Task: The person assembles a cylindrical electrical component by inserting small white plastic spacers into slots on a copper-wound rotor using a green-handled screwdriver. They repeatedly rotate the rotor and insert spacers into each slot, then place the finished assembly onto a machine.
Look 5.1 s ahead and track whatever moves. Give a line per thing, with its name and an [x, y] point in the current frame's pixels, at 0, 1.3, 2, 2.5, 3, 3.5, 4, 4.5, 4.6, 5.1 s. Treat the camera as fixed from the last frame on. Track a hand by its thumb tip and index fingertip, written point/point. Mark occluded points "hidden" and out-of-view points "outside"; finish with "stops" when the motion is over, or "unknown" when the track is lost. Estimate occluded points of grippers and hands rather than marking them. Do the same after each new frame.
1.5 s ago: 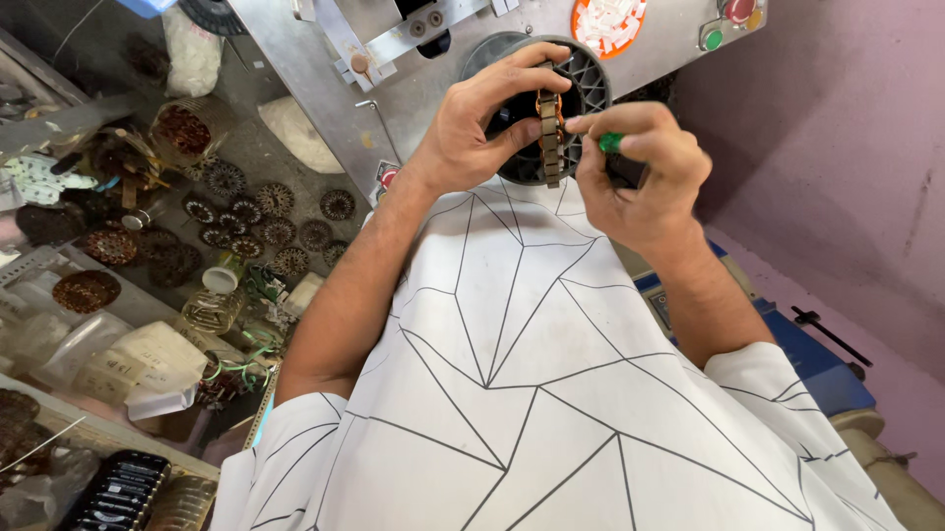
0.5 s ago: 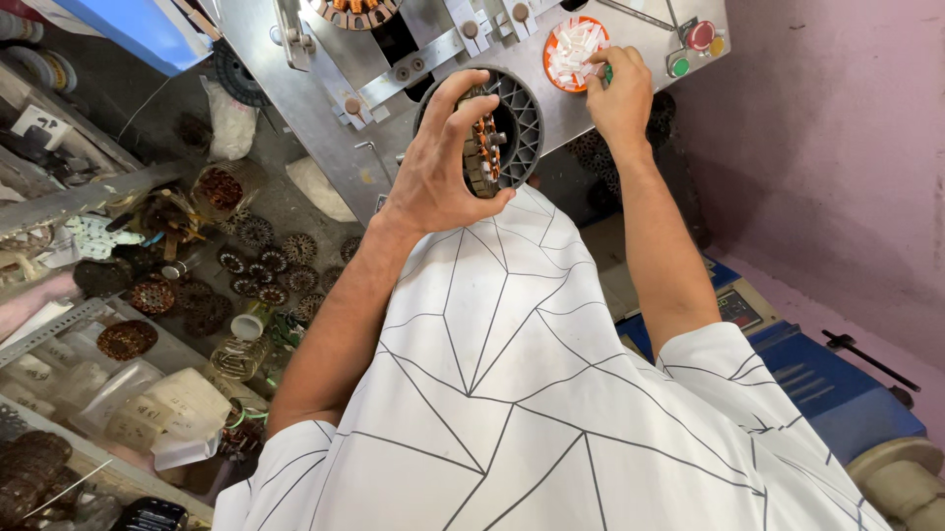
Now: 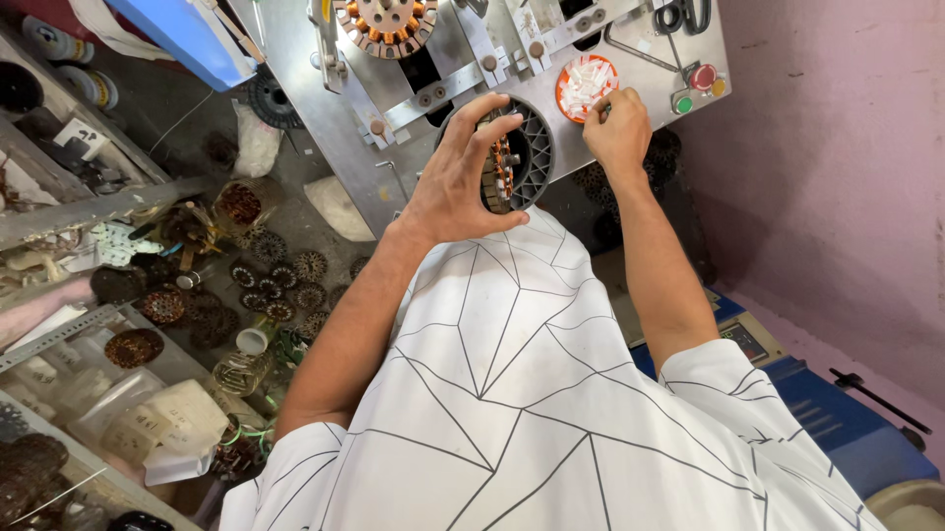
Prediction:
copper-wound rotor with shaft: [499, 167] [484, 181] [461, 221] [467, 208] [468, 211] [470, 209] [453, 222] [431, 220] stops
green-handled screwdriver: [605, 109] [611, 114] [619, 112] hidden hidden hidden [613, 160] [586, 221] [582, 223] [562, 237]
small white plastic spacer: hidden hidden hidden hidden hidden hidden hidden [521, 192] [515, 194] [507, 223]
left hand: [523, 218]/[516, 120] [484, 156]/[462, 105] [494, 171]/[487, 150] [480, 177]/[473, 160] [481, 179]/[475, 162] [483, 181]/[478, 165] [513, 192]/[507, 168] [511, 202]/[504, 189] [509, 202]/[501, 190] [502, 222]/[497, 219]
right hand: [595, 111]/[599, 114] [587, 112]/[599, 112] [592, 107]/[598, 93] [577, 128]/[586, 123] [581, 116]/[596, 113] [578, 116]/[589, 111] [568, 146]/[570, 137] [535, 194]/[533, 182] [532, 195]/[530, 185] [518, 216]/[519, 208]

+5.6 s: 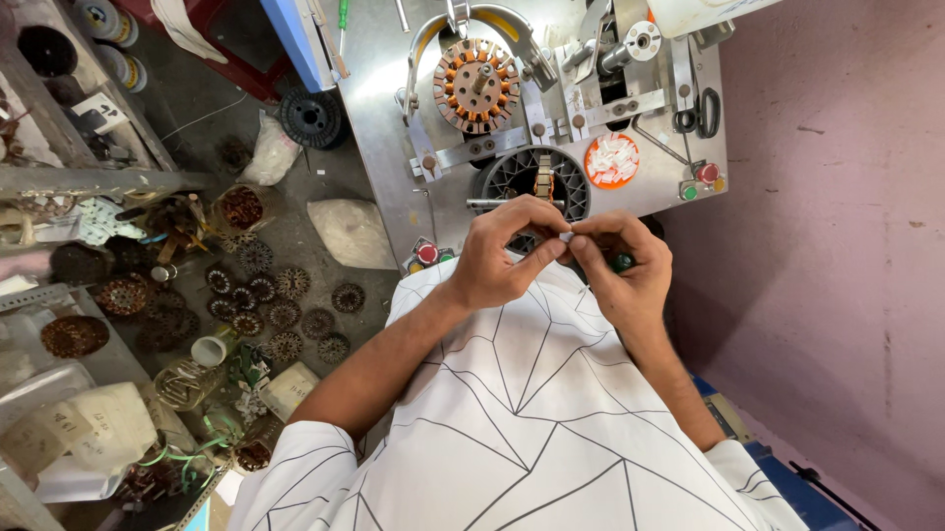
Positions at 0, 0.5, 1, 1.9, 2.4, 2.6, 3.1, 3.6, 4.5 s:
copper-wound rotor with shaft: [543, 193] [543, 193] [545, 195] [553, 195] [549, 194] [549, 196] [535, 201] [532, 205] [549, 228]
green-handled screwdriver: [622, 261] [610, 268] [623, 251] [607, 256] [603, 247] [609, 232] [623, 221] [622, 226] [605, 218]
small white plastic spacer: [565, 236] [561, 238] [577, 215] [571, 216] [570, 215] [569, 219] [567, 228] hidden hidden
left hand: [559, 243]/[559, 227] [560, 239]/[556, 229] [533, 218]/[564, 175] [551, 221]/[569, 189] [556, 211]/[568, 189] [555, 212]/[566, 190] [550, 224]/[566, 191] [534, 227]/[567, 192] [544, 236]/[565, 197]

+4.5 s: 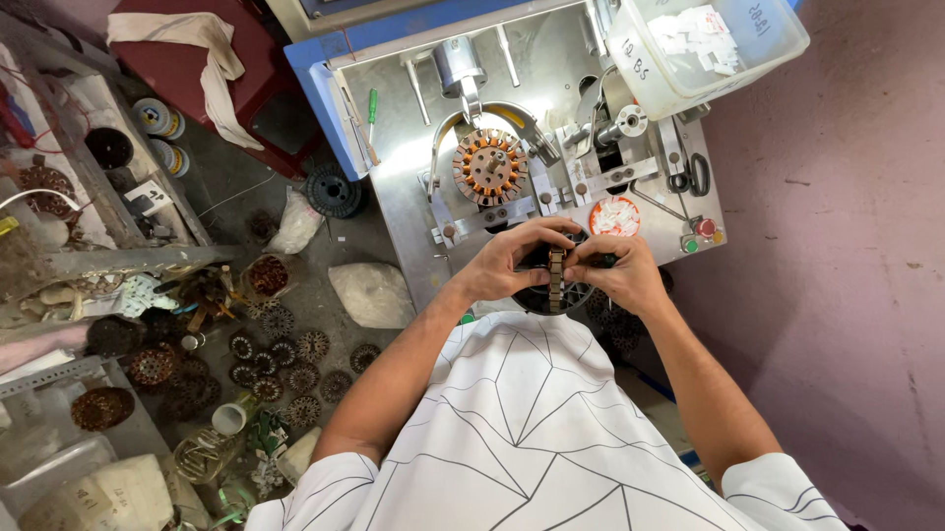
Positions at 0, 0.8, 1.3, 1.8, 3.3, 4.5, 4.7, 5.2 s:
copper-wound rotor with shaft: [555, 276] [558, 274] [557, 276] [556, 262] [574, 264] stops
green-handled screwdriver: [608, 264] [612, 260] [600, 271] [666, 256] [605, 303] [636, 261] [643, 260] [658, 243]
left hand: [553, 283]/[569, 247] [549, 275]/[570, 250] [546, 274]/[563, 247] [568, 307]/[578, 224] [569, 271]/[581, 245] stops
right hand: [569, 276]/[573, 267] [571, 278]/[573, 268] [568, 271]/[571, 257] [675, 254]/[693, 243] [592, 293]/[624, 310] [616, 256]/[670, 255] [619, 254]/[674, 251] [598, 263]/[619, 260]

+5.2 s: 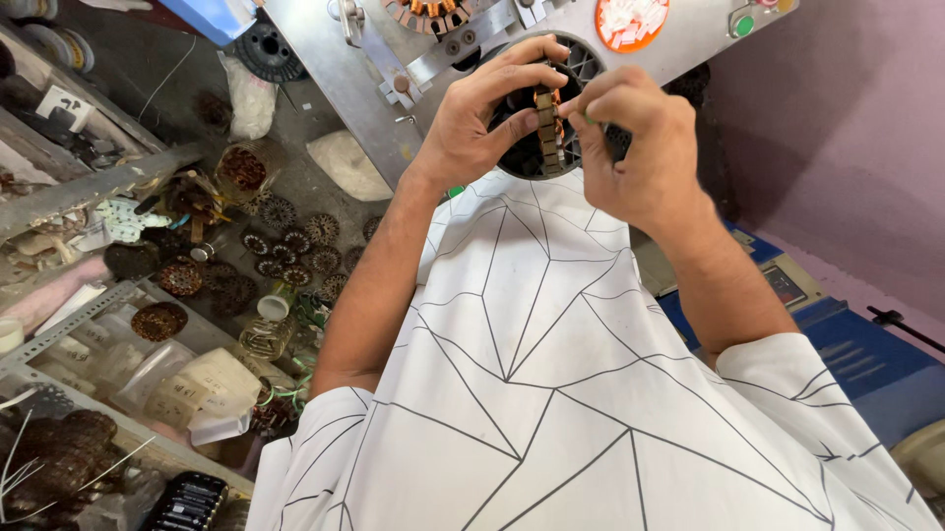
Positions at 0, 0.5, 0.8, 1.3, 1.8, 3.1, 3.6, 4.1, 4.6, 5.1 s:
copper-wound rotor with shaft: [548, 124] [543, 117] [545, 109] [546, 113] [538, 138] [513, 123] [513, 123] [521, 124] [529, 120] [530, 116]
green-handled screwdriver: [673, 47] [697, 16] [641, 24] [632, 25] [657, 60] [615, 176] [582, 174] [602, 159] [599, 158] [580, 163]
small white plastic spacer: hidden hidden hidden hidden [608, 59] [551, 163] [526, 152] [543, 120] stops
left hand: [545, 121]/[557, 85] [523, 112]/[546, 64] [522, 102]/[546, 61] [522, 104]/[545, 65] [560, 119]/[555, 82] [542, 177]/[538, 159] [516, 153]/[515, 140] [496, 145]/[530, 77] [526, 138]/[533, 86] [525, 135]/[535, 85]
right hand: [574, 108]/[598, 104] [676, 4]/outside [628, 29]/[633, 15] [622, 31]/[627, 19] [618, 63]/[621, 50] [563, 166]/[568, 149] [534, 154]/[542, 136] [550, 131]/[556, 115] stops

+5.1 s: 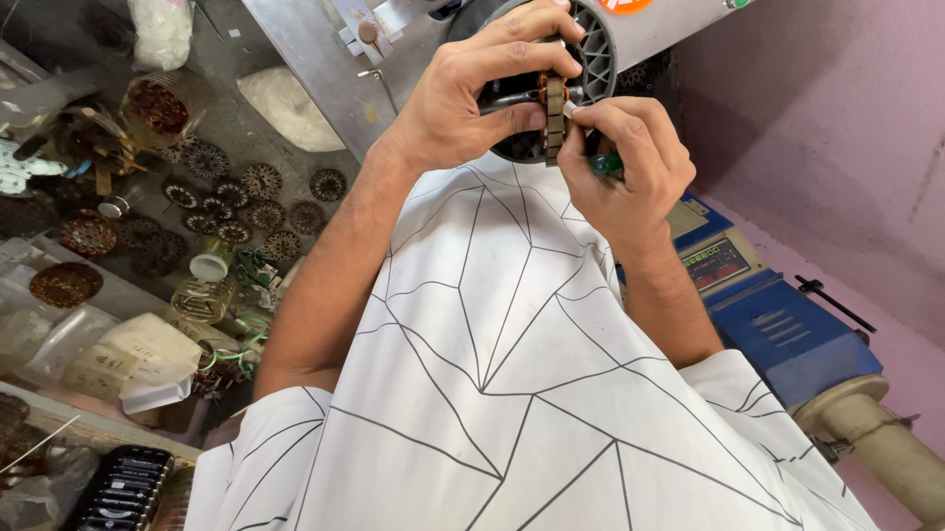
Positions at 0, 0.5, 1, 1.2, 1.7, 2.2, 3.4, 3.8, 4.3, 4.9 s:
copper-wound rotor with shaft: [555, 106] [548, 109] [541, 113] [536, 114] [533, 112] [532, 115] [529, 113] [528, 115] [528, 122] [527, 127]
green-handled screwdriver: [605, 164] [596, 155] [611, 132] [592, 155] [596, 126] [628, 97] [619, 90] [613, 105] [615, 95] [603, 104]
left hand: [545, 126]/[566, 72] [546, 114]/[555, 73] [539, 113]/[550, 72] [534, 114]/[548, 72] [532, 115]/[547, 75] [529, 129]/[551, 69] [515, 151]/[548, 70] [505, 132]/[542, 70] [523, 150]/[547, 78] [509, 128]/[540, 77]
right hand: [574, 116]/[585, 109] [572, 122]/[571, 107] [566, 116]/[572, 108] [560, 123]/[562, 111] [562, 117]/[567, 104] [562, 124]/[570, 106] [557, 116]/[570, 99] [563, 112]/[566, 97] [555, 122]/[566, 101] [550, 120]/[556, 102]

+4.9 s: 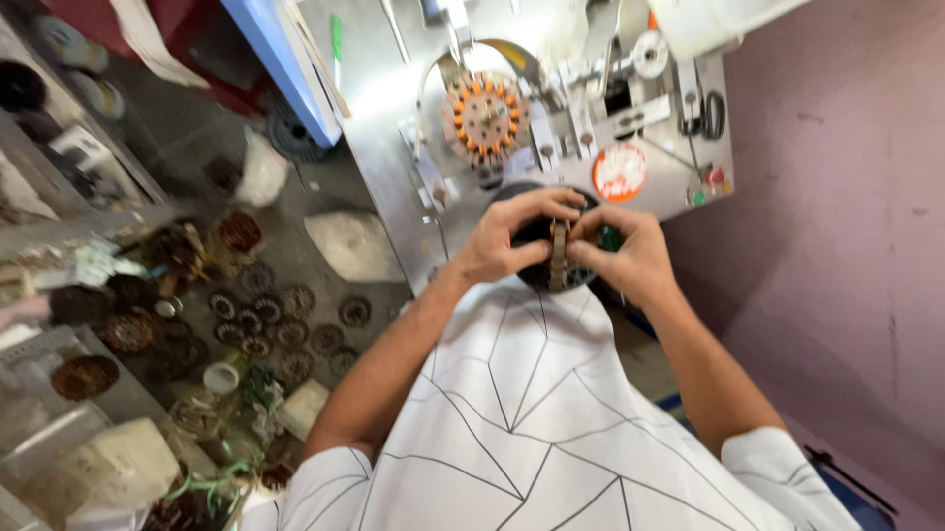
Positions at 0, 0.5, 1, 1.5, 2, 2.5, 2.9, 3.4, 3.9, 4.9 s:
copper-wound rotor with shaft: [560, 249] [558, 258] [570, 256] [572, 245] [573, 247] [575, 247] [573, 246] [571, 251] [571, 252] [585, 245]
green-handled screwdriver: [611, 242] [600, 248] [656, 226] [644, 269] [611, 296] [620, 260] [654, 253] [632, 223] [611, 260] [649, 190]
left hand: [546, 250]/[570, 218] [544, 252]/[564, 225] [578, 304]/[585, 210] [589, 291]/[591, 217] [567, 254]/[589, 223] [569, 256]/[589, 228] [566, 251]/[587, 227] [571, 253]/[579, 233] [572, 252]/[581, 232] [578, 253]/[596, 229]
right hand: [573, 250]/[578, 239] [566, 247]/[570, 238] [670, 223]/[695, 192] [618, 264]/[704, 260] [596, 276]/[631, 307] [599, 255]/[641, 271] [625, 247]/[692, 246] [611, 227]/[664, 202] [596, 253]/[632, 277] [634, 187]/[639, 175]

